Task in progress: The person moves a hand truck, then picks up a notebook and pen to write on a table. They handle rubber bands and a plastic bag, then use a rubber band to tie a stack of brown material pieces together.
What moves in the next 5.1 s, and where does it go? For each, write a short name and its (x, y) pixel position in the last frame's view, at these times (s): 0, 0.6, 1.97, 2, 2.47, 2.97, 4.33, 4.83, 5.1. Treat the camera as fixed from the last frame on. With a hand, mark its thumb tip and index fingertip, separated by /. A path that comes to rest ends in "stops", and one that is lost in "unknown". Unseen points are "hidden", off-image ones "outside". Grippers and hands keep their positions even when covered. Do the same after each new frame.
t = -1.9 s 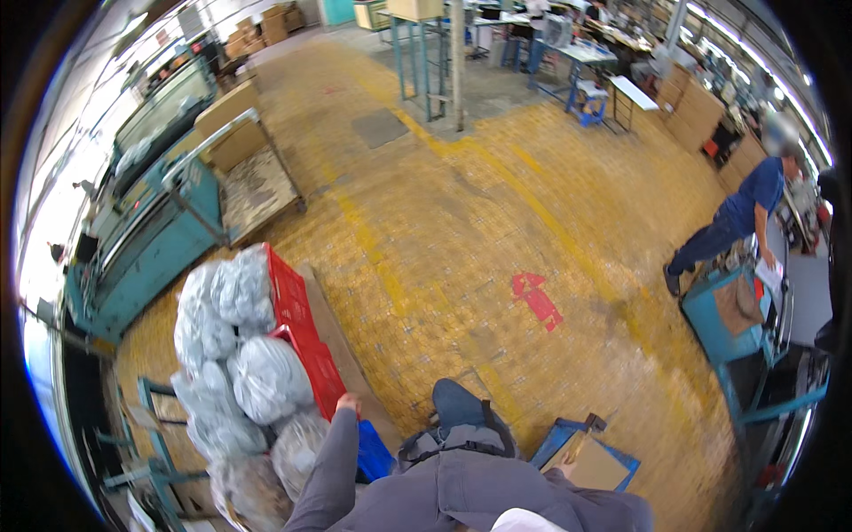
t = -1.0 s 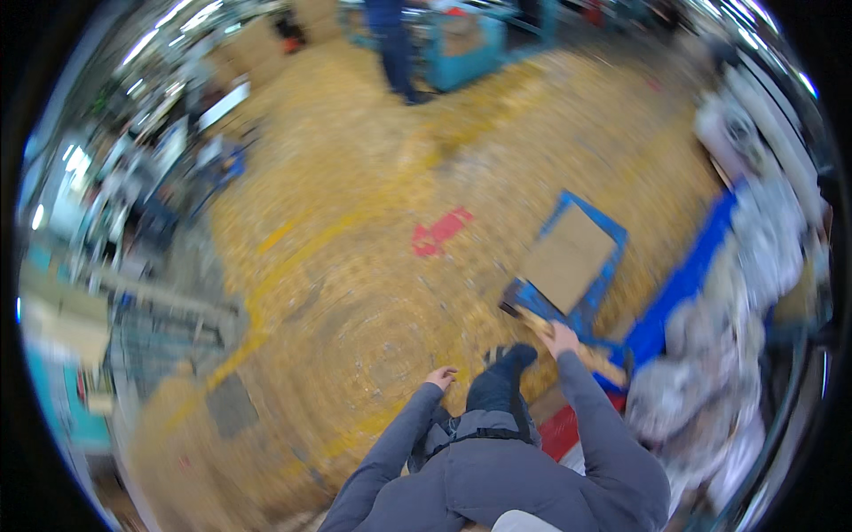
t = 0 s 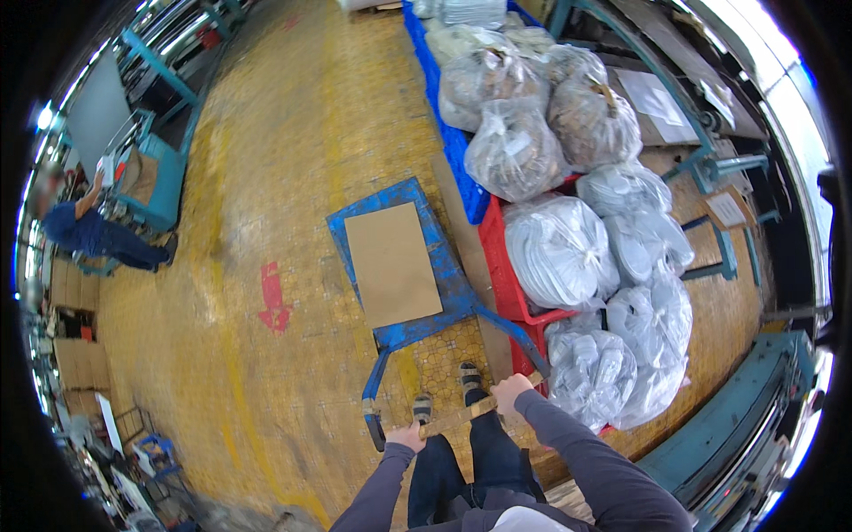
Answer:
blue hand truck: (402, 277) (441, 349) hidden hidden hidden hidden (464, 395) stops
left hand: (427, 436)/(417, 429) (393, 415)/(386, 402) (688, 353)/(687, 349) (692, 352)/(691, 349) (715, 391)/(713, 388) (721, 325)/(716, 326) (749, 276)/(747, 277) (753, 222)/(749, 221) (744, 230)/(740, 231)
right hand: (503, 404)/(501, 393) (464, 430)/(472, 412) (666, 516)/(662, 517) (664, 516)/(660, 517) (724, 450)/(722, 450) (749, 386)/(746, 387) unknown

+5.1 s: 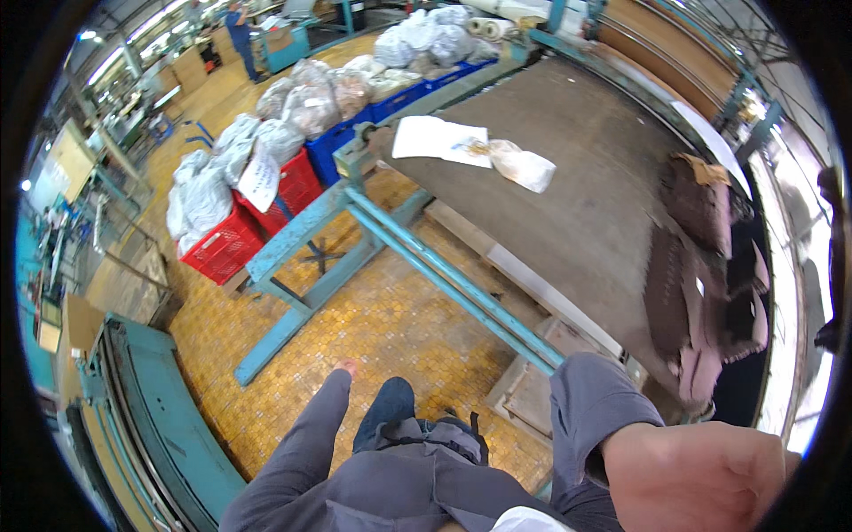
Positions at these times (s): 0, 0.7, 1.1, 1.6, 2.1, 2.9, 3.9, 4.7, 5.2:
blue ballpoint pen: hidden (458, 138) (458, 138) (458, 138) (458, 138) (458, 138) (458, 138) (450, 148) (441, 145)
translucent plastic bag of rubber bands: (522, 165) (522, 165) (522, 165) (504, 155) (515, 174) (516, 182) (505, 173) stops
bunch of tan rubber bands: (473, 148) (473, 148) (473, 148) (473, 148) (473, 148) (473, 148) (473, 148) (469, 155) (478, 164)
left hand: (360, 357)/(359, 355) (340, 292)/(339, 295) (404, 269)/(404, 268) (420, 227)/(420, 229) (505, 193)/(509, 192) (500, 190)/(503, 191) (483, 181)/(485, 181) (443, 171)/(444, 169) (427, 162)/(431, 160)

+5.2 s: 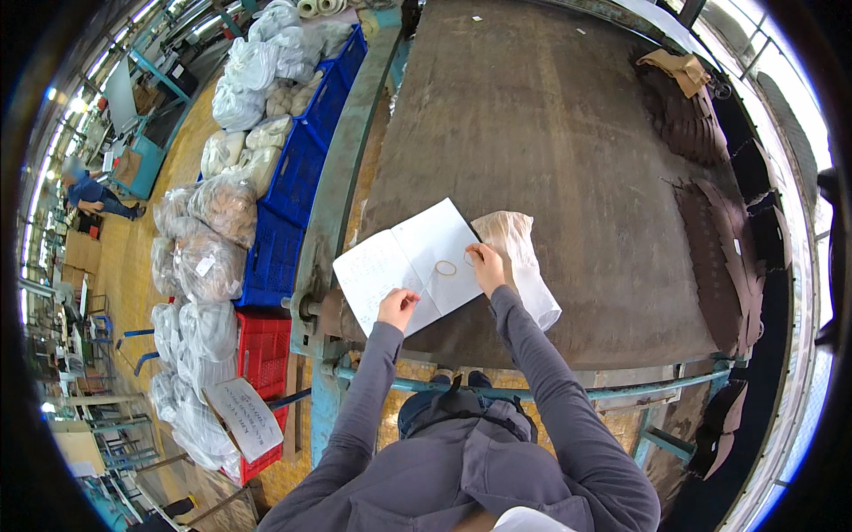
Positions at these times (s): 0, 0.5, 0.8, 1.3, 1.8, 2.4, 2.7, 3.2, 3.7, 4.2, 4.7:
notebook with pink cover: (410, 270) (410, 270) (410, 270) (410, 270) (410, 270) (410, 270) (410, 270) (416, 271) (422, 269) (410, 272) (424, 222)
blue ballpoint pen: (422, 287) (417, 282) (425, 283) (446, 268) (436, 271) (436, 271) (444, 261) (414, 281) (350, 311) (328, 250) hidden
translucent plastic bag of rubber bands: (522, 266) (522, 266) (522, 266) (522, 266) (516, 268) (506, 253) (519, 267) (507, 268) (531, 253) (629, 386) (606, 511)
bunch of tan rubber bands: (473, 258) (465, 270) (486, 266) (513, 328) (550, 338) hidden hidden hidden hidden hidden hidden
left hand: (412, 304)/(415, 299) (413, 295)/(415, 291) (419, 298)/(421, 294) (443, 288)/(446, 282) (525, 319)/(532, 302) (497, 307)/(509, 277) (450, 274)/(441, 262) (427, 287)/(410, 287) (374, 311)/(368, 312) (384, 282)/(383, 254) (352, 216)/(353, 196)
right hand: (468, 255)/(466, 251) (459, 271)/(460, 269) (481, 265)/(482, 264) (524, 309)/(516, 307) (560, 322)/(551, 321) (515, 289)/(515, 287) (530, 299)/(531, 293) (511, 326)/(535, 279) (556, 272)/(555, 255) (664, 385)/(661, 383) outside

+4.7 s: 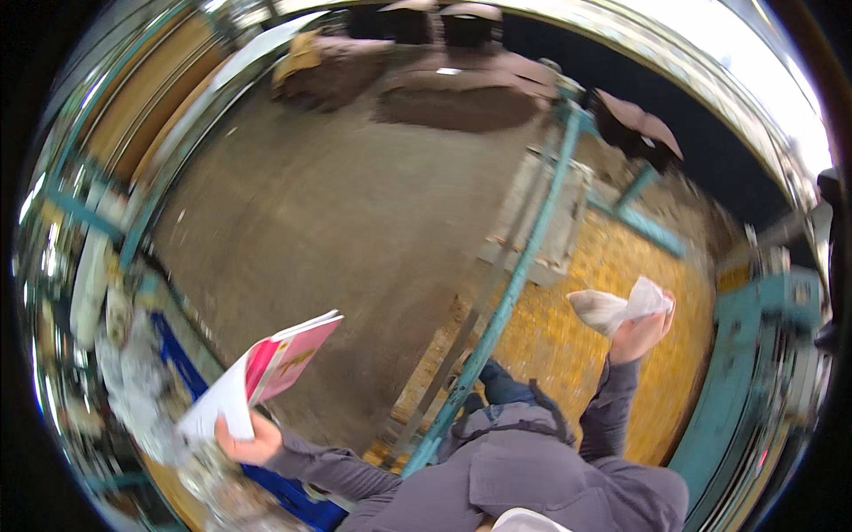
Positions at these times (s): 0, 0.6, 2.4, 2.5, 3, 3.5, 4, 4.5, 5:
notebook with pink cover: (257, 375) (271, 369) (708, 111) (708, 114) (748, 107) (695, 55) (648, 19) (608, 10) outside
blue ballpoint pen: hidden hidden (741, 122) (740, 124) (754, 112) (709, 70) (667, 24) (635, 11) outside
translucent plastic bag of rubber bands: (618, 307) (687, 361) (758, 243) (758, 234) (737, 114) (695, 82) (632, 43) (566, 9) (523, 3)
left hand: (224, 419)/(215, 411) (214, 408)/(205, 420) (715, 87)/(719, 93) (713, 90)/(718, 98) (730, 83)/(736, 90) (685, 52)/(690, 59) (648, 21)/(648, 22) (622, 14)/(616, 14) outside
right hand: (662, 298)/(662, 292) (713, 357)/(715, 352) (771, 240)/(772, 241) (771, 229)/(771, 229) (746, 123)/(753, 120) (695, 72)/(691, 73) (634, 36)/(630, 35) (560, 3)/(559, 4) outside

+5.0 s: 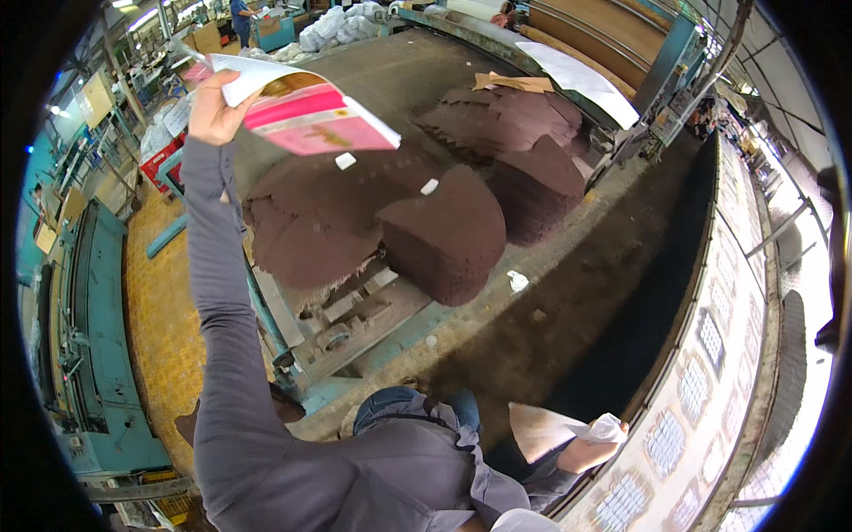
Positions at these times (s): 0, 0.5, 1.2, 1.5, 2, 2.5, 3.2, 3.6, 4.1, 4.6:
notebook with pink cover: (293, 104) (378, 109) (366, 180) (362, 191) stops
blue ballpoint pen: (193, 55) (344, 49) (300, 194) (278, 240) (364, 396) (338, 365) (404, 232) (435, 223) hidden hidden
translucent plastic bag of rubber bands: (562, 430) (628, 286) (630, 219) (614, 128) (388, 101) (346, 151) (396, 156) stops
white paper label: (429, 186) (429, 186) (429, 186) (429, 186) (429, 186) (429, 186) (431, 187) (437, 208) stops
left hand: (234, 73)/(243, 65) (375, 84)/(372, 77) (321, 208)/(319, 207) (295, 240)/(297, 253) (372, 394)/(385, 396) (352, 364)/(364, 366) (426, 235)/(420, 242) (472, 219)/(490, 218) (580, 174)/(603, 186) (586, 159)/(605, 173)
right hand: (624, 433)/(625, 422) (665, 290)/(666, 284) (674, 195)/(666, 193) (652, 113)/(643, 110) (403, 53)/(398, 54) (364, 120)/(355, 116) (429, 184)/(430, 185) (420, 198)/(418, 200) stops

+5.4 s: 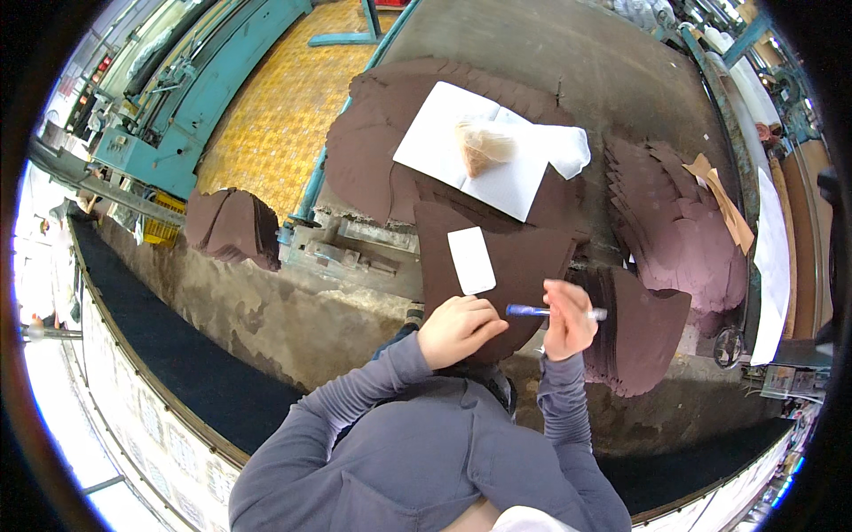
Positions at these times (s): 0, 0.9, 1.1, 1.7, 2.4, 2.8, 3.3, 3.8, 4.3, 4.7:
notebook with pink cover: (473, 150) (473, 150) (473, 150) (476, 145) (499, 150) (576, 153) (585, 172) (507, 252) (487, 268) (487, 268)
blue ballpoint pen: (552, 313) (546, 144) (566, 142) (598, 184) (588, 245) (603, 254) (677, 321) (626, 268) (531, 321) (537, 327)
translucent plastic bag of rubber bands: (516, 148) (517, 146) (519, 149) (597, 180) (611, 185) stops
left hand: (500, 327)/(494, 326) (375, 209)/(386, 214) (384, 176)/(388, 178) (428, 140)/(416, 129) (456, 142)/(462, 118) (536, 148)/(566, 133) (467, 229)/(473, 174) (487, 223)/(498, 185) (518, 244)/(526, 222) (518, 246)/(525, 227)
right hand: (547, 302)/(547, 294) (539, 145)/(542, 126) (569, 144)/(569, 135) (602, 185)/(602, 172) (589, 228)/(585, 218) (605, 236)/(611, 223) (678, 275)/(665, 252) (604, 241)/(599, 237) (482, 304)/(488, 294) (486, 304)/(509, 321)

